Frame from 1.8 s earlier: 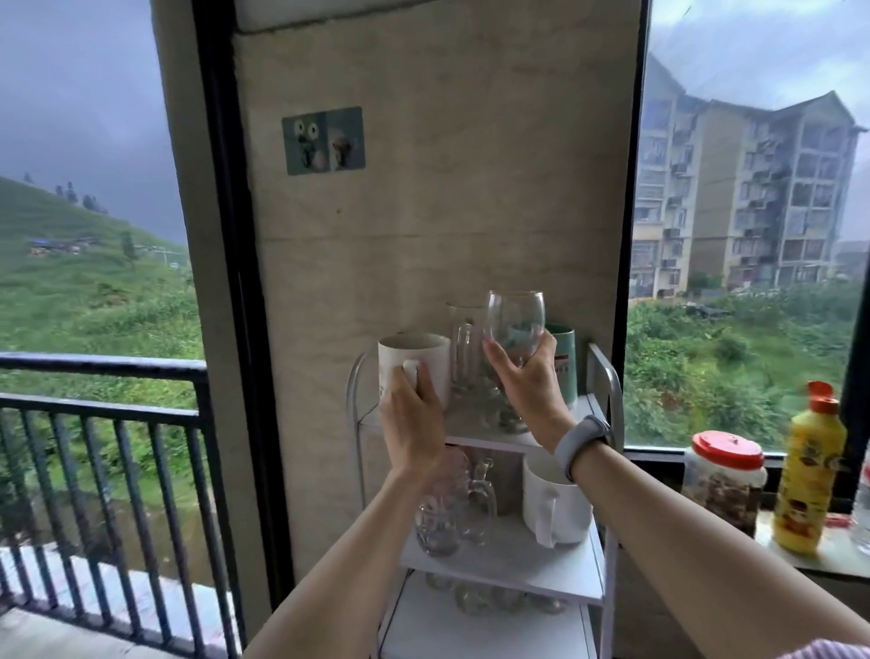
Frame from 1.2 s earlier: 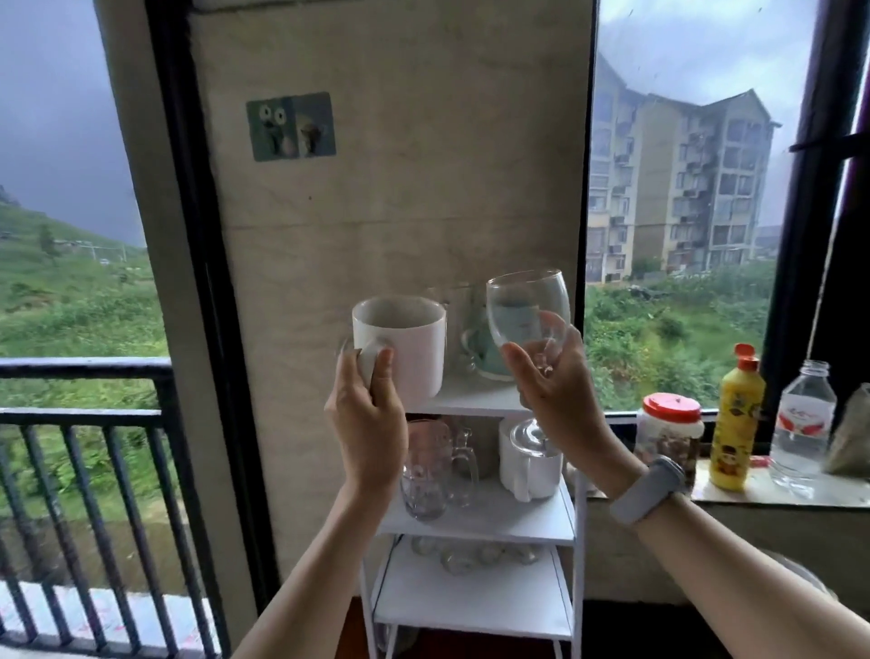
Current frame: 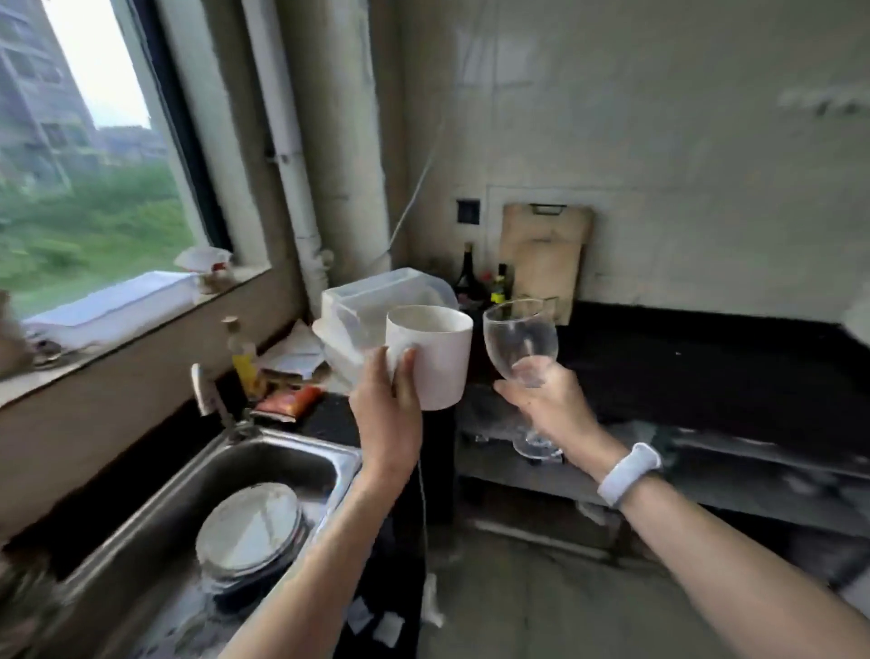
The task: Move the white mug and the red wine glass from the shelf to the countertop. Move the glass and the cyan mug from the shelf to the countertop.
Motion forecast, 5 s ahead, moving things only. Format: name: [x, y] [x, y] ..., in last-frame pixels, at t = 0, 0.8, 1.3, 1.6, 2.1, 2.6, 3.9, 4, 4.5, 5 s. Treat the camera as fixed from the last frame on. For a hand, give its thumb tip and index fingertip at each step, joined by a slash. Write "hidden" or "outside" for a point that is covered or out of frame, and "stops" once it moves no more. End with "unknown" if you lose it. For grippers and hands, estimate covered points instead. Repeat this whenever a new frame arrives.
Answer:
plain white mug: [430, 356] [643, 277] [682, 285] [690, 298] [686, 310] [685, 312] hidden hidden hidden hidden
stemmed wine glass: [525, 364] [711, 286] [741, 300] [732, 308] [722, 315] [721, 313] hidden hidden hidden hidden
left hand: [396, 351]/[399, 367] [639, 270]/[638, 276] [682, 282]/[680, 286] [688, 297]/[690, 303] [688, 319]/[690, 319] [691, 327]/[692, 325] [461, 287]/[446, 282] [433, 307]/[415, 302] unknown
right hand: [486, 380]/[500, 371] [694, 299]/[698, 303] [723, 311]/[727, 310] [720, 318]/[723, 314] [709, 323]/[712, 322] [711, 323]/[710, 324] [489, 272]/[478, 279] [461, 290]/[452, 298] outside unknown

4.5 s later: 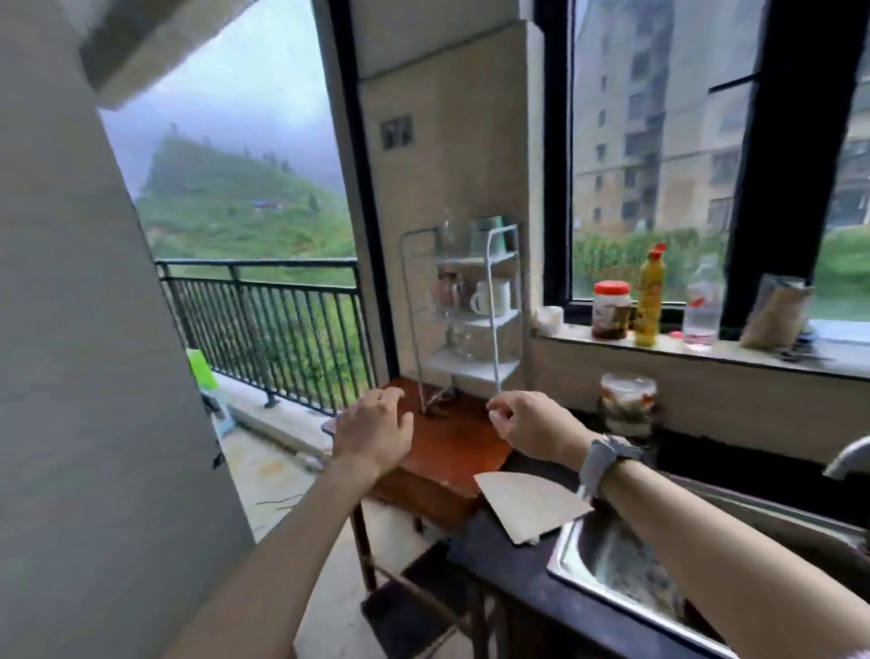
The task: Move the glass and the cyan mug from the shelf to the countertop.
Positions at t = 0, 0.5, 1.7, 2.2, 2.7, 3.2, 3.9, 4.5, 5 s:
smooth clear glass mug: [450, 232] [450, 232] [440, 229] [435, 228] [434, 226] [425, 207] [535, 213] outside hidden
cyan mug: [488, 236] [488, 236] [484, 237] [483, 241] [477, 237] [472, 215] [617, 221] hidden hidden
left hand: [412, 410]/[406, 396] [401, 284]/[398, 275] [437, 235]/[437, 231] [440, 223]/[442, 233] [441, 220]/[440, 232] [429, 204]/[429, 218] [530, 212]/[525, 238] outside unknown
right hand: [498, 412]/[494, 418] [455, 278]/[454, 288] [462, 238]/[461, 234] [473, 235]/[473, 241] [469, 228]/[466, 237] [469, 209]/[467, 221] [608, 219]/[598, 239] unknown

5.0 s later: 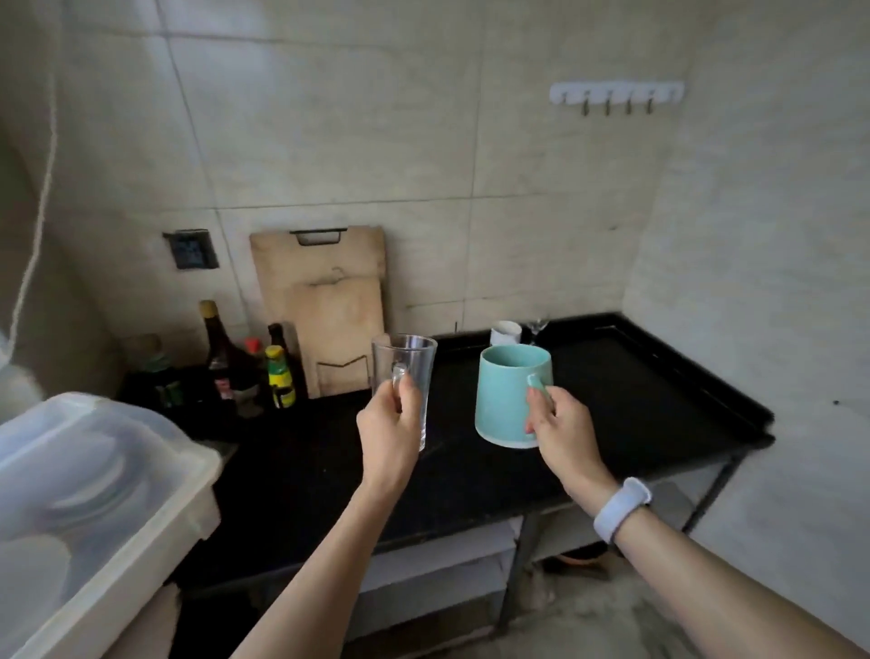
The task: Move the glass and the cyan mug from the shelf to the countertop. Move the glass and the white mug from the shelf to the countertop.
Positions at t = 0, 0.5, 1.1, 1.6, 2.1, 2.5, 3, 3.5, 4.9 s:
smooth clear glass mug: [404, 387] [461, 346] [460, 343] [456, 335] stops
cyan mug: [514, 394] [521, 365] [489, 351] [480, 342] stops
left hand: [404, 378]/[413, 415] [469, 345]/[475, 358] [462, 347]/[465, 354] [457, 345]/[461, 346] [455, 348]/[457, 351] [451, 361]/[441, 352] [303, 372]/[289, 366] unknown
right hand: [530, 390]/[528, 418] [530, 358]/[528, 372] [496, 352]/[493, 356] [485, 348]/[481, 349] [481, 348]/[479, 356] [486, 355]/[484, 353] [344, 355]/[335, 362] unknown

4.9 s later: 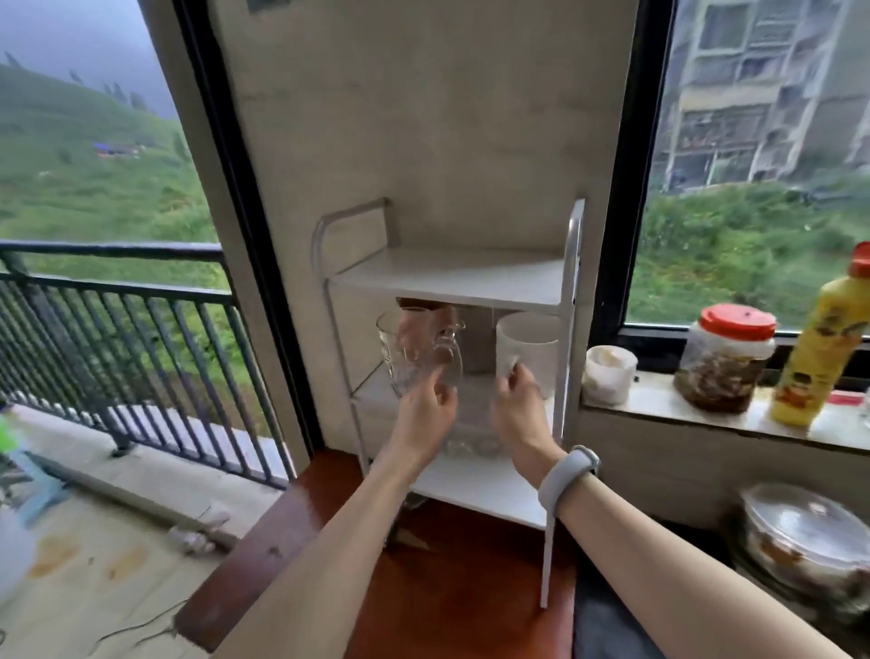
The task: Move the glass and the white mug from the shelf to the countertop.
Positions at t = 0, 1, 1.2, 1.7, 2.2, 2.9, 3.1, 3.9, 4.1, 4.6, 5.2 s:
faceted glass mug: [412, 351] [264, 520] outside hidden hidden hidden hidden hidden hidden hidden hidden
white mug with dark print: [527, 353] [425, 497] outside hidden hidden hidden hidden hidden hidden hidden hidden
left hand: [452, 385]/[445, 363] [270, 507]/[285, 548] outside unknown
right hand: [502, 375]/[492, 375] [435, 496]/[430, 543] outside unknown

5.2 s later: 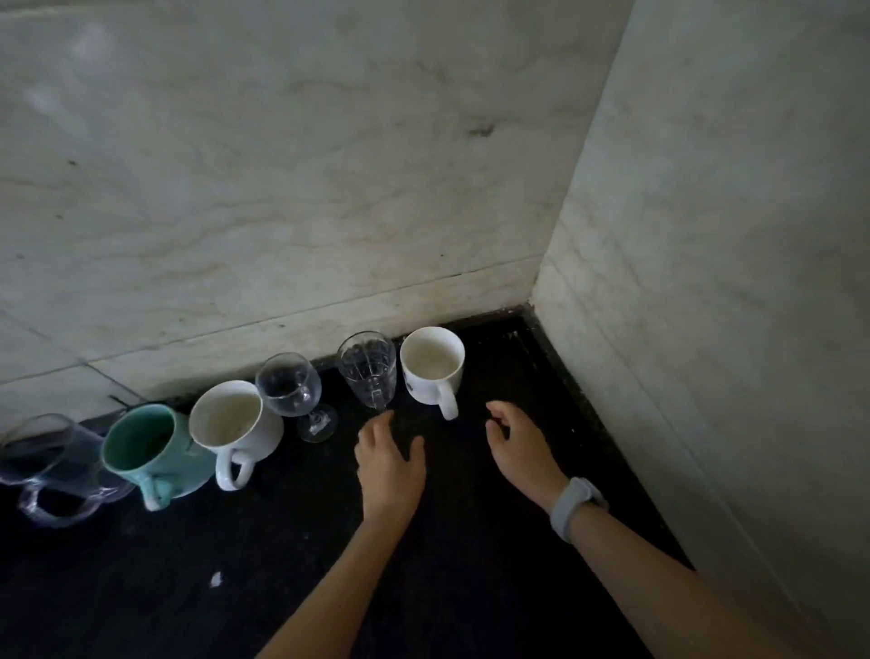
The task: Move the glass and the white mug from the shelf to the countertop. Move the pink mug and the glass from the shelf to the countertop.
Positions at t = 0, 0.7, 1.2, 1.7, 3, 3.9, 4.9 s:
left hand: [420, 437]/[391, 411] outside unknown

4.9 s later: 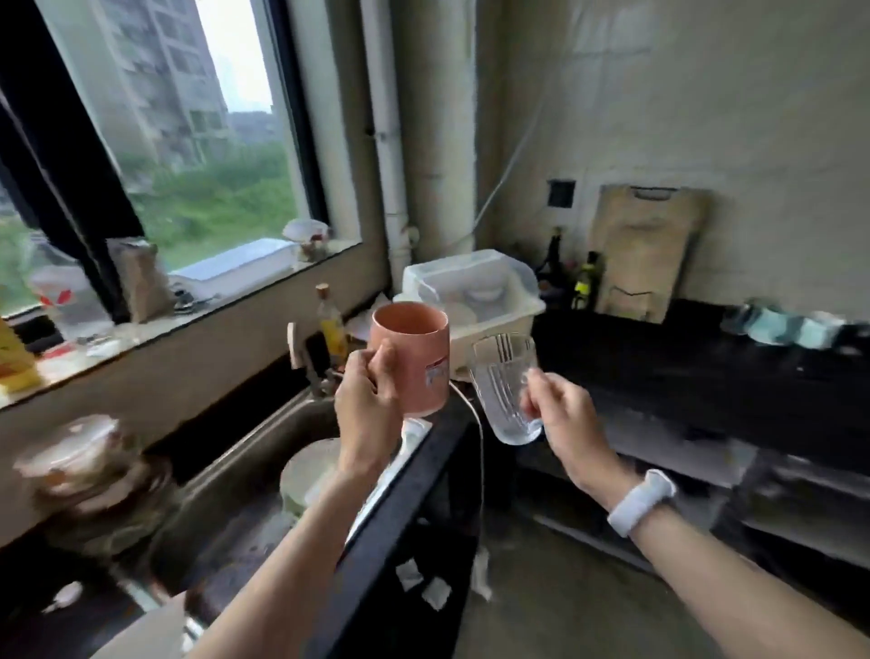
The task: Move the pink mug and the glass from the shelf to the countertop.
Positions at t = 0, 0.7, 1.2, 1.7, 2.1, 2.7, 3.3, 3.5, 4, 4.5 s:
pink mug: [411, 359] [728, 296] [857, 308] outside outside outside outside outside outside outside
ribbed clear glass mug: [507, 389] [819, 312] outside outside outside outside outside stops
left hand: [375, 346]/[382, 363] [729, 266]/[721, 283] [861, 284]/[850, 298] outside outside outside outside outside outside outside
right hand: [520, 367]/[519, 406] [851, 308]/[834, 328] outside outside outside outside outside outside outside outside

